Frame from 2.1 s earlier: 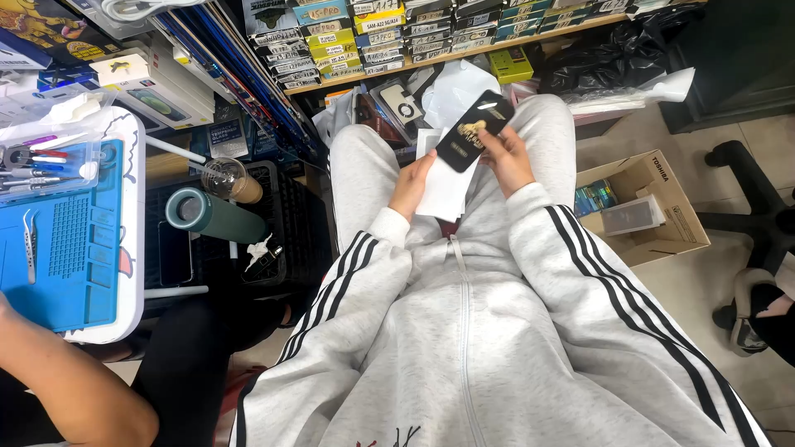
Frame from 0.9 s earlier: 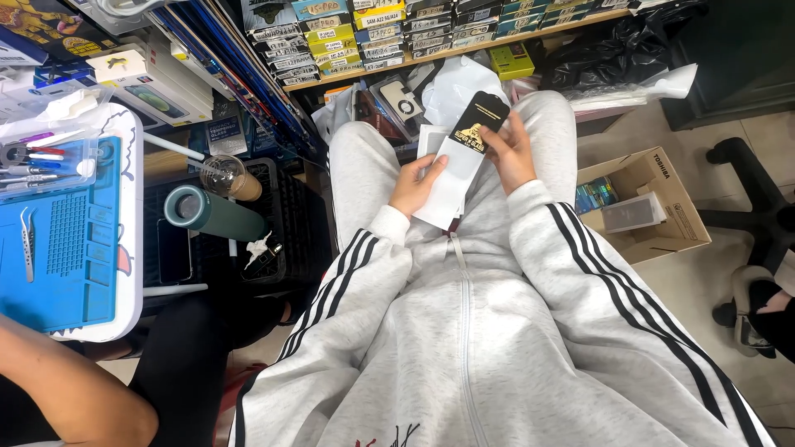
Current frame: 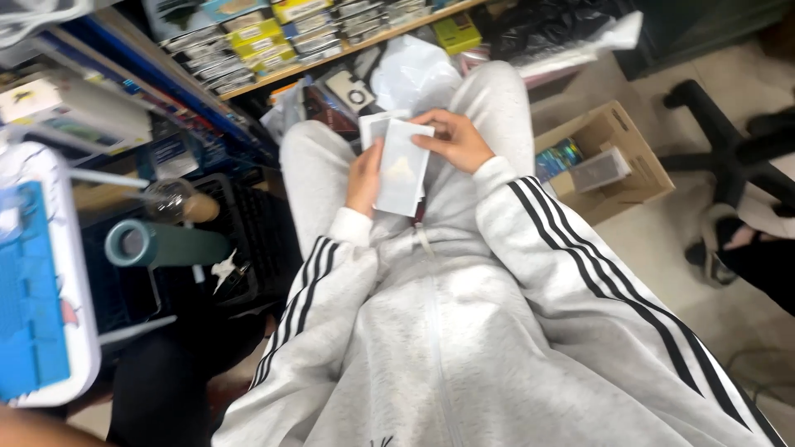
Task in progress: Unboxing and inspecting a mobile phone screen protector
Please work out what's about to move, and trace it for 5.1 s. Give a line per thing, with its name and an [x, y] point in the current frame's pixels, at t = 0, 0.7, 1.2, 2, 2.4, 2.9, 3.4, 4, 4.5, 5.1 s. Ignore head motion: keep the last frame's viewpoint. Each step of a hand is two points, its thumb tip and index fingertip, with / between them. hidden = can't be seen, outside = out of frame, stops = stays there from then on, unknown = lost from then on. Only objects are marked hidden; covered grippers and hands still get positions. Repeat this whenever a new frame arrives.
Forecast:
black screen protector with gold logo: [402, 166] [597, 162] [595, 172] [597, 169] hidden hidden hidden hidden hidden hidden
translucent white sleeve: [402, 168] [599, 161] [597, 171] [599, 167] [603, 155] [593, 180] stops
red and black printed screen protector: hidden [394, 162] [402, 161] [398, 164] [398, 163] [394, 160] [403, 153] [406, 162] [407, 169] [418, 123]
translucent white sleeve: [375, 132] [394, 162] [402, 161] [398, 164] [398, 163] [394, 160] [403, 153] [406, 162] [406, 171] [401, 167]
left hand: [383, 140]/[393, 140] [387, 147]/[402, 143] [398, 148]/[409, 146] [393, 149]/[403, 154] [390, 160]/[398, 144] [393, 156]/[387, 138] [378, 154]/[380, 142] [386, 157]/[388, 151] [403, 159]/[403, 158] [396, 158]/[398, 155]
right hand: [410, 136]/[410, 118] [608, 158]/[611, 162] [591, 191]/[595, 188] [607, 183]/[626, 177] [608, 157]/[619, 150] [452, 96]/[452, 95] [422, 131]/[424, 110] [436, 114]/[425, 122] [423, 127]/[421, 132] [439, 105]/[437, 106]

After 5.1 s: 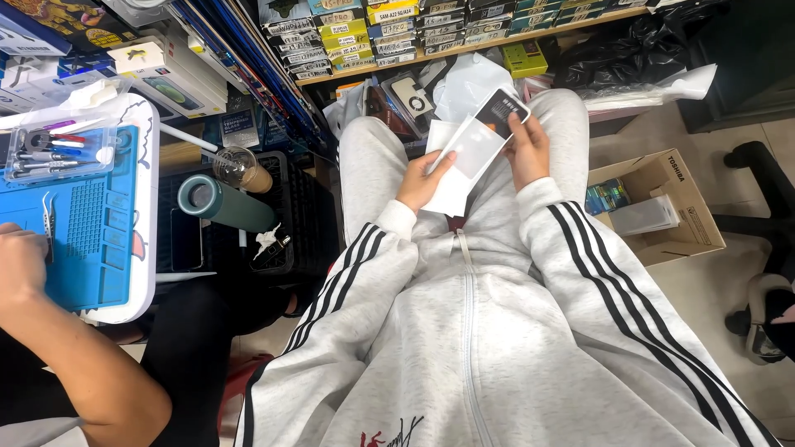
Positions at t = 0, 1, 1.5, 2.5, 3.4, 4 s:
red and black printed screen protector: [486, 127] [482, 126] [470, 122] [479, 132] [477, 127] [467, 122]
translucent white sleeve: [458, 166] [451, 176] [439, 168] [448, 177] [445, 177] [439, 173]
left hand: [456, 156]/[458, 155] [453, 153]/[455, 150] [440, 146]/[443, 142] [451, 147]/[452, 141] [446, 145]/[449, 140] [436, 144]/[438, 139]
right hand: [510, 112]/[506, 114] [498, 123]/[513, 107] [449, 161]/[435, 147] [484, 125]/[494, 98] [471, 136]/[465, 115] [451, 162]/[436, 152]

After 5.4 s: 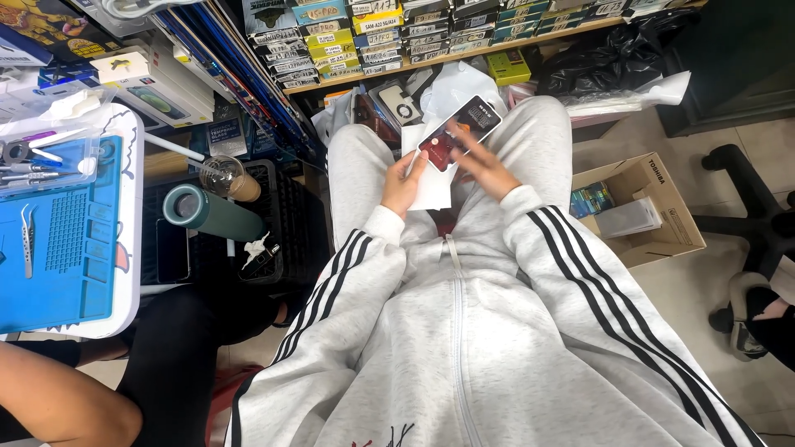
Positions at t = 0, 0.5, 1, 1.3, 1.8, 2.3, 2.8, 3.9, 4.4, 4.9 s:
red and black printed screen protector: [460, 133] [463, 137] [467, 136] [467, 137] [464, 137] [471, 132] [476, 132] [472, 133] [466, 143] [438, 185]
translucent white sleeve: [431, 180] [433, 183] [435, 183] [434, 183] [435, 182] [441, 180] [439, 189] [444, 191] [444, 191] [438, 186]
left hand: [431, 151]/[433, 145] [436, 152]/[438, 148] [437, 153]/[439, 149] [435, 152]/[437, 148] [437, 152]/[439, 147] [444, 153]/[444, 147] [433, 155]/[438, 158] [446, 160]/[447, 161] [445, 160]/[446, 160] [433, 152]/[437, 153]
right hand: [449, 149]/[449, 123] [480, 124]/[494, 99] [458, 142]/[448, 125] [461, 137]/[464, 112] [479, 125]/[494, 100] [472, 132]/[473, 132] [477, 129]/[476, 124] [477, 130]/[475, 121] [486, 128]/[493, 105] [466, 142]/[460, 141]

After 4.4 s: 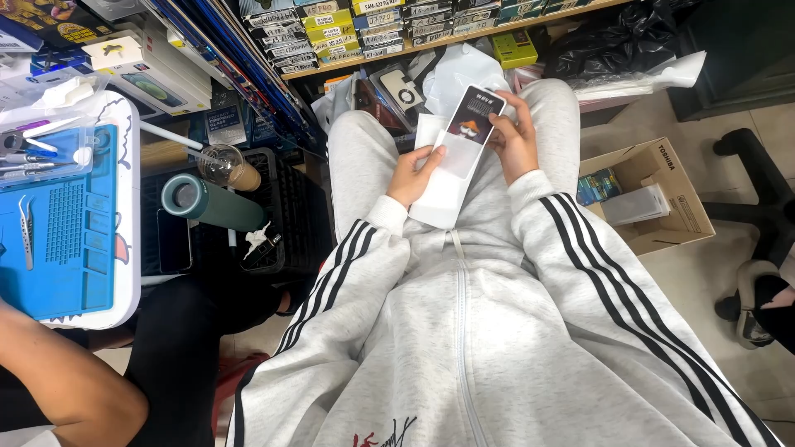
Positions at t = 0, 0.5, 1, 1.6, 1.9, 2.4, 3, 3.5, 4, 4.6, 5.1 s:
red and black printed screen protector: [470, 130] [440, 175] [479, 131] [631, 186] [626, 210] [628, 209] [625, 208] [630, 203] hidden hidden hidden
translucent white sleeve: [446, 181] [440, 176] [478, 131] [631, 186] [625, 210] stops
white paper sleeve: hidden [429, 121] [428, 157] [438, 168] [445, 167] [445, 166] [441, 165] [441, 165] [434, 163] [440, 168] [441, 167]
left hand: [448, 149]/[449, 148] [435, 140]/[439, 141] [429, 145]/[434, 134] [442, 158]/[448, 145] [448, 158]/[456, 146] [448, 158]/[456, 147] [444, 158]/[451, 147] [442, 156]/[451, 147] [428, 159]/[440, 142] [435, 153]/[427, 130] [434, 151]/[435, 150]
right hand: [490, 115]/[497, 91] [469, 130]/[462, 129] [509, 112]/[516, 100] [661, 187]/[665, 191] [621, 221]/[623, 220] [630, 223]/[634, 222] [631, 220]/[635, 219] [637, 219]/[660, 216] [615, 113]/[623, 100] [464, 139]/[467, 126] [476, 122]/[467, 130]

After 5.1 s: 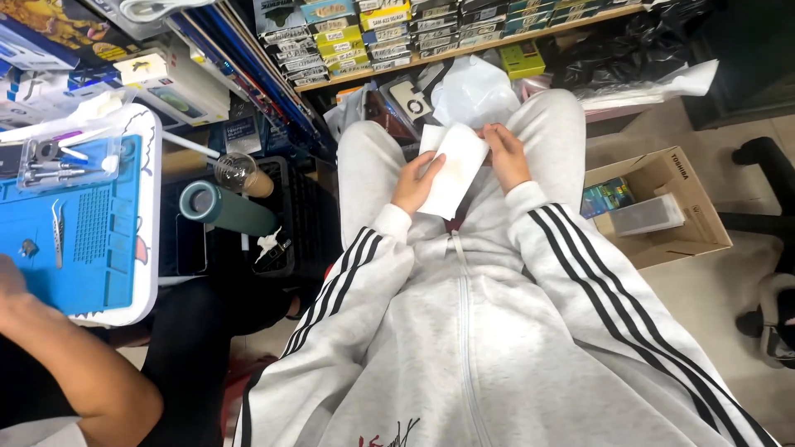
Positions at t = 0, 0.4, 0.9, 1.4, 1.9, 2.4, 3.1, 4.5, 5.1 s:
white screen protector with yellow logo: hidden hidden [480, 127] [514, 107] [481, 125] [480, 118] [480, 124] [458, 115] [472, 120]
white paper sleeve: [453, 170] [451, 177] [452, 174] [445, 164] [447, 170] [447, 168] [449, 169] [434, 161] [443, 166]
remaining white paper sleeves: [430, 139] [434, 139] [433, 138] [421, 137] [429, 136] [427, 136] [428, 136] [410, 135] [422, 135]
left hand: [446, 155]/[448, 154] [457, 163]/[456, 163] [457, 159]/[459, 163] [443, 148]/[444, 152] [444, 156]/[450, 155] [446, 154]/[446, 150] [444, 156]/[450, 154] [432, 144]/[434, 143] [442, 148]/[442, 145]
right hand: [487, 127]/[479, 135] [471, 139]/[472, 139] [486, 119]/[486, 118] [543, 99]/[534, 94] [493, 118]/[512, 87] [470, 130]/[462, 115] [486, 121]/[493, 91] [448, 147]/[440, 129] [484, 118]/[500, 89]

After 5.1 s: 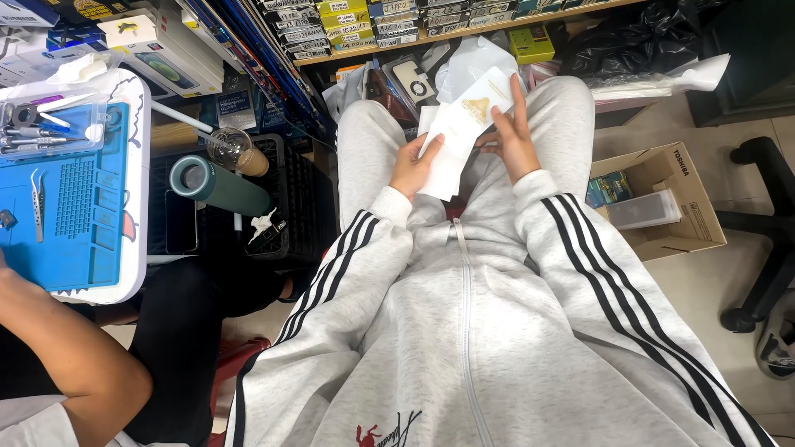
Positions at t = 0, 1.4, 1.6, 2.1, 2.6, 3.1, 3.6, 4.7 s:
white screen protector with yellow logo: [481, 107] [482, 112] [489, 108] [494, 100] [519, 93] [522, 88] [489, 103] [536, 104]
white paper sleeve: [447, 153] [449, 157] [451, 156] [457, 155] [449, 167] [450, 171] [453, 171] [535, 104]
remaining white paper sleeves: [427, 119] [431, 122] [433, 120] [436, 121] [434, 119] [440, 121] [437, 124] [442, 155]
left hand: [448, 134]/[448, 131] [450, 140]/[449, 136] [452, 140]/[452, 136] [461, 145]/[459, 140] [447, 134]/[448, 136] [450, 143]/[453, 145] [453, 141]/[456, 143] [441, 146]/[440, 128]
right hand: [494, 104]/[512, 74] [450, 149]/[440, 130] [471, 122]/[470, 98] [490, 107]/[491, 104] [522, 99]/[522, 94] [524, 92]/[524, 87] [491, 110]/[491, 101] [574, 86]/[589, 100]

